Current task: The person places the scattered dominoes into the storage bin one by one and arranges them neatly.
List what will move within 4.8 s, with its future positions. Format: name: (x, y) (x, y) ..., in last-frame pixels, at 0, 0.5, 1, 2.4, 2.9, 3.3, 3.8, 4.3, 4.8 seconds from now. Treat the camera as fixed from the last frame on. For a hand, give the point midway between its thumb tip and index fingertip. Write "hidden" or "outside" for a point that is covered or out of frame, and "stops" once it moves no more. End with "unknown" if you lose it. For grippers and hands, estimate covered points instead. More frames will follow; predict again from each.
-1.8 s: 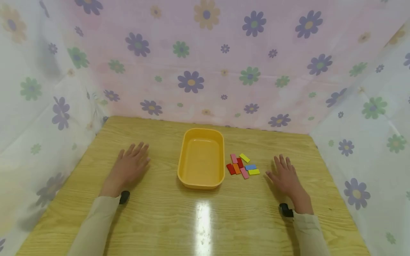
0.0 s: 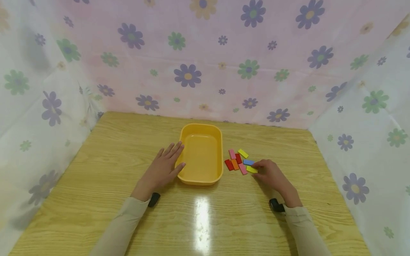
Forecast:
yellow domino: (252, 169) (252, 169) (252, 170) (248, 167) (243, 164) (240, 163) (234, 159) (227, 158) (219, 155)
right hand: (248, 172) (248, 171) (249, 172) (244, 169) (241, 166) (239, 163) (235, 159) (228, 157) (219, 153)

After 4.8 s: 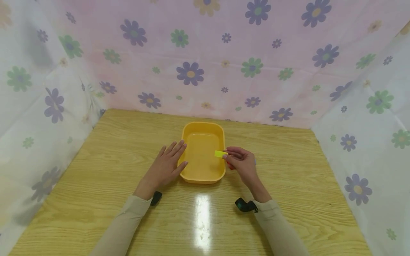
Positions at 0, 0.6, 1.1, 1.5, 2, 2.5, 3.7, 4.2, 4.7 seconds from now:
yellow domino: (221, 154) (214, 143) (209, 136) (204, 131) (202, 132) (198, 136) stops
right hand: (221, 152) (215, 140) (210, 134) (205, 129) (200, 130) (197, 134) (197, 136) (198, 136) (204, 119)

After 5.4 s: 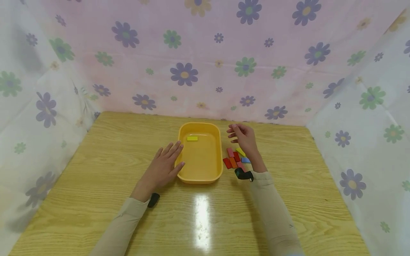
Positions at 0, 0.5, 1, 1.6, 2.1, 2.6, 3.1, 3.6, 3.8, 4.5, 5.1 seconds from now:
blue domino: (246, 160) (246, 160) (246, 160) (246, 159) (247, 159) (247, 160) (247, 160) (247, 161) (246, 162) (242, 161) (235, 163)
right hand: (226, 126) (240, 141) (242, 155) (242, 161) (242, 161) (242, 162) (242, 162) (242, 163) (241, 163) (239, 160) (233, 162)

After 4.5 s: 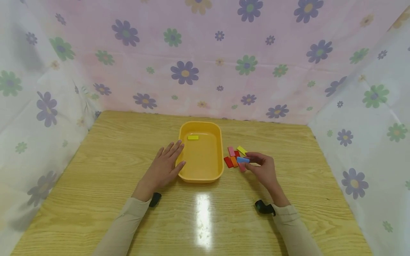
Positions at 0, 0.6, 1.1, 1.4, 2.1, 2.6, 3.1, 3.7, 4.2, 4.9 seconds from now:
blue domino: (243, 160) (236, 162) (230, 163) (223, 162) (209, 153) (204, 145) (200, 137) (196, 133) (194, 138) (194, 143)
right hand: (240, 159) (234, 162) (230, 161) (224, 159) (209, 151) (205, 143) (200, 134) (195, 130) (193, 134) (193, 139)

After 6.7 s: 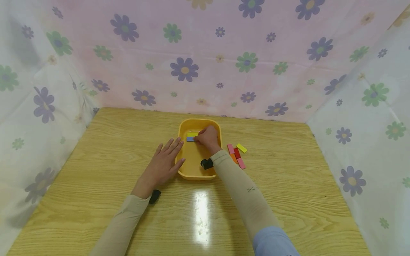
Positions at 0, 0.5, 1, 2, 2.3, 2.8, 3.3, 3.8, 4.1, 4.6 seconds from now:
right hand: (192, 138) (192, 137) (193, 129) (237, 134) (240, 142) (238, 147) (238, 148) (237, 148) (237, 148) (239, 145)

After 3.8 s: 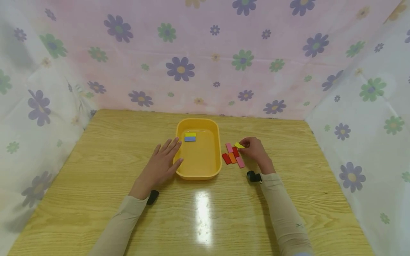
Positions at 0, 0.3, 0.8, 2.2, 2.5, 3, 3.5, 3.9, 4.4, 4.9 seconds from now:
yellow domino: (240, 146) (239, 146) (242, 143) (231, 147) (228, 148) (223, 149) (216, 145) (211, 146) (204, 141) (198, 133)
right hand: (235, 147) (235, 147) (237, 144) (230, 146) (227, 147) (223, 146) (218, 141) (212, 143) (205, 138) (198, 131)

